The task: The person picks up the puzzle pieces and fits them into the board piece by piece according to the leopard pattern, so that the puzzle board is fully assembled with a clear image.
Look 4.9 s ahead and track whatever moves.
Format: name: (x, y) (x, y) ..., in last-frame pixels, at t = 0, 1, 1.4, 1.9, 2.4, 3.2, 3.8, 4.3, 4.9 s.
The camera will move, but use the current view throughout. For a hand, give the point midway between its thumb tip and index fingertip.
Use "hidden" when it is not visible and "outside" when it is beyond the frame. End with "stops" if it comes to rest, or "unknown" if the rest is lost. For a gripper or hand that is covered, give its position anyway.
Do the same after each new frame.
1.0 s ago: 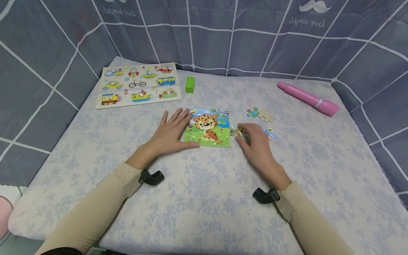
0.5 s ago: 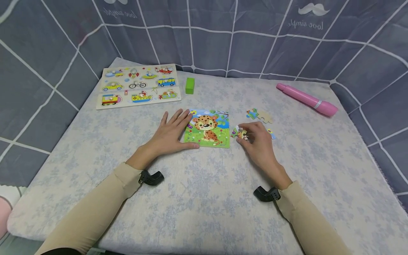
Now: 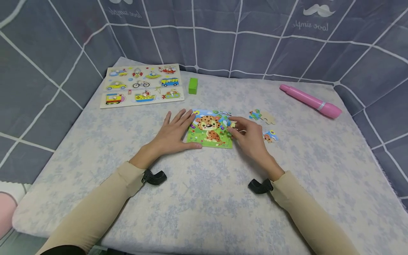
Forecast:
jigsaw piece with flowers and leopard cheek: (228, 124) (198, 125) (197, 127) stops
jigsaw piece with sun and leopard ear: (270, 137) (270, 137) (270, 137) (270, 137) (270, 137) (270, 137) (270, 135) (270, 136) (250, 127)
right hand: (226, 124) (195, 123) (196, 125) (197, 128) (200, 136) (258, 124) (268, 133) (270, 134) (252, 120)

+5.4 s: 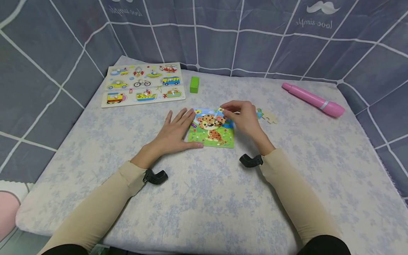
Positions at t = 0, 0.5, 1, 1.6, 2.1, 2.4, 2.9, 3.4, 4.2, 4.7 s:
jigsaw piece with sun and leopard ear: (217, 116) (200, 114) stops
jigsaw piece with green leaves and sky: (259, 113) (259, 113) (259, 113) (259, 113) (259, 113) (259, 113) (259, 113) (259, 113) (250, 109) (228, 115)
right hand: (220, 109) (201, 108) (199, 111) (201, 117) (202, 116) (212, 113) (251, 107) (256, 112) (250, 104) (229, 110)

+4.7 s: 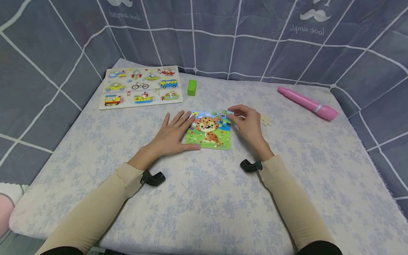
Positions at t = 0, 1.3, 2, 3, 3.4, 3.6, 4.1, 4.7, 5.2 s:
wood-backed jigsaw piece with leopard forehead: (266, 120) (266, 120) (260, 117) (263, 119) (261, 119) (258, 120) (253, 124) (245, 119) (214, 118)
right hand: (226, 112) (220, 121) (250, 115) (261, 118) (258, 117) (254, 117) (250, 119) (245, 115) (215, 113)

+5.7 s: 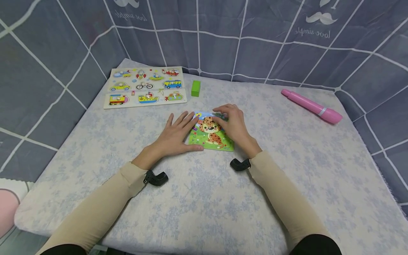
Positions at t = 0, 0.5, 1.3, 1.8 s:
right hand: (211, 114) (209, 123) (208, 128) (211, 126)

